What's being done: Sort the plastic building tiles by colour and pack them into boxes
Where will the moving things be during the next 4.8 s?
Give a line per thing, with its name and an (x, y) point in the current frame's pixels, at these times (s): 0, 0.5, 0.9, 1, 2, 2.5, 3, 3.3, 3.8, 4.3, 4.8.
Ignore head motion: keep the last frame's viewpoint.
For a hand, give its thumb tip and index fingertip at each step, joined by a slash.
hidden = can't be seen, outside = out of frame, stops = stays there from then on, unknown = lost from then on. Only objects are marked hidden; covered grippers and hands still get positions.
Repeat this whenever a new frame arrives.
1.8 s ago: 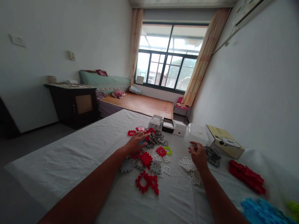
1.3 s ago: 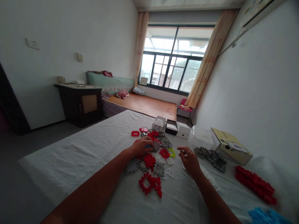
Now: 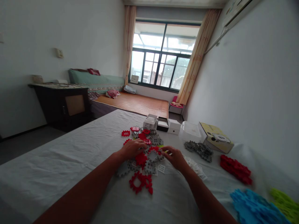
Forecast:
small grey gear tile: (153, 155) (175, 140) (201, 147) hidden hidden hidden hidden hidden hidden hidden hidden
small red gear tile: (141, 159) (141, 159) (141, 159) (141, 159) (150, 153) (184, 138) (225, 159) hidden hidden hidden hidden
grey plastic tile: hidden hidden hidden hidden hidden hidden hidden hidden (159, 157) (190, 144) hidden
left hand: (146, 150)/(147, 151) (145, 149)/(145, 150) (145, 149)/(145, 150) (145, 149)/(146, 149) (150, 157)/(149, 157) (147, 150)/(149, 148) (147, 149)/(149, 149) (145, 148)/(148, 147) (147, 153)/(150, 151) (145, 149)/(148, 149) (144, 153)/(147, 145)
right hand: (164, 152)/(163, 150) (179, 144)/(179, 144) (199, 144)/(202, 143) unknown

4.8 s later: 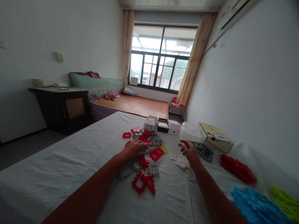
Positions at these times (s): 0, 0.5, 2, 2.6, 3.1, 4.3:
grey lattice gear tile: (154, 170) (154, 170) (153, 169) (196, 147) hidden hidden
grey gear ring tile: hidden (124, 170) (124, 170) (124, 170) (124, 170) (196, 149)
left hand: (145, 154)/(148, 146) (150, 147)/(151, 147) (143, 140)/(145, 139) (143, 141)/(146, 139) (141, 139)/(144, 139) (144, 146)/(147, 146)
right hand: (181, 144)/(180, 141) (162, 151)/(160, 147) (156, 163)/(156, 161) (200, 150)/(200, 151) (150, 166)/(146, 159) (191, 145)/(192, 145)

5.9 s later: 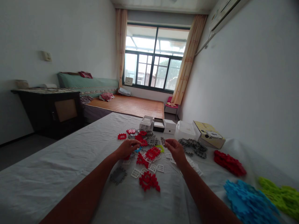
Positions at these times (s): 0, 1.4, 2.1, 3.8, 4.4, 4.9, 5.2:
red gear tile: (153, 152) (153, 152) (152, 153) (218, 155) hidden hidden hidden
red toothed tile: hidden hidden hidden (144, 153) (146, 154) (184, 140) (223, 155)
left hand: (139, 146)/(141, 146) (138, 145)/(141, 145) (145, 163)/(148, 158) (144, 160)/(147, 154) (143, 158)/(147, 158) (142, 153)/(146, 154) (142, 153)/(146, 154)
right hand: (166, 144)/(166, 142) (154, 155)/(151, 153) (155, 157)/(152, 149) (224, 148)/(235, 150) (150, 159)/(147, 154) (187, 142)/(184, 141) (228, 154)/(227, 153)

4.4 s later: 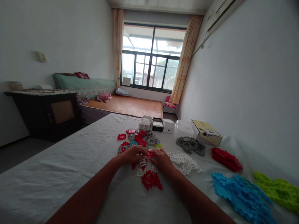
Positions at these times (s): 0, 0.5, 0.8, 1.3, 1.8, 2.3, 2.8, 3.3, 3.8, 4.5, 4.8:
red toothed tile: (147, 154) (183, 139) (221, 152) hidden hidden hidden hidden hidden hidden hidden hidden
white square lattice tile: hidden hidden hidden hidden hidden (156, 159) (157, 158) (169, 154) hidden hidden hidden
white square lattice tile: hidden hidden hidden hidden hidden hidden hidden (156, 169) (156, 169) (158, 170) (167, 163)
right hand: (151, 158)/(147, 153) (186, 141)/(183, 140) (225, 151)/(224, 150) (161, 169)/(159, 165) (169, 154)/(165, 152) (162, 157)/(159, 156) (161, 160)/(156, 154) (173, 153)/(171, 152) (156, 167)/(151, 162) (158, 174)/(156, 168) (164, 163)/(162, 164)

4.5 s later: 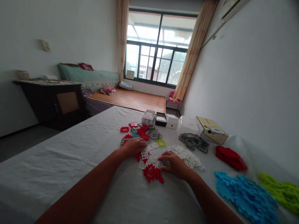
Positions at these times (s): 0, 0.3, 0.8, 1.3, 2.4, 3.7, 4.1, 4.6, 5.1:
white square lattice tile: (160, 164) (169, 158) hidden hidden hidden hidden hidden hidden hidden
white lattice tile: (152, 159) (152, 159) (152, 159) (169, 152) hidden hidden hidden hidden hidden
white lattice tile: hidden hidden hidden (153, 153) (153, 153) (167, 156) hidden hidden hidden
white lattice tile: hidden hidden hidden hidden hidden hidden (152, 147) (162, 157) (168, 160)
right hand: (160, 168)/(158, 162) (166, 157)/(164, 158) (155, 162)/(150, 158) (170, 151)/(166, 150) (163, 155)/(161, 155) (168, 154)/(166, 153) (163, 153)/(159, 145) (161, 161)/(160, 157) (165, 164)/(164, 160)

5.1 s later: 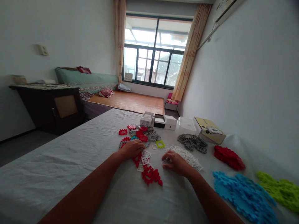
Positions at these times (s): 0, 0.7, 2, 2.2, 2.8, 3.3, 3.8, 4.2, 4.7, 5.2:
white square lattice tile: (154, 146) (154, 146) (164, 157) (166, 159) hidden hidden hidden hidden hidden hidden
white square lattice tile: (145, 160) (145, 160) (145, 160) (145, 160) (145, 160) (155, 159) (173, 157) hidden hidden hidden
white lattice tile: hidden hidden hidden hidden hidden (152, 156) (152, 156) (154, 159) (181, 149) hidden
right hand: (164, 166)/(162, 162) (165, 151)/(164, 143) (164, 162)/(163, 157) (163, 165)/(163, 160) (152, 165)/(146, 160) (157, 163)/(154, 160) (173, 150)/(170, 145) (154, 163)/(152, 162) (181, 146)/(179, 145) (155, 164)/(152, 159)

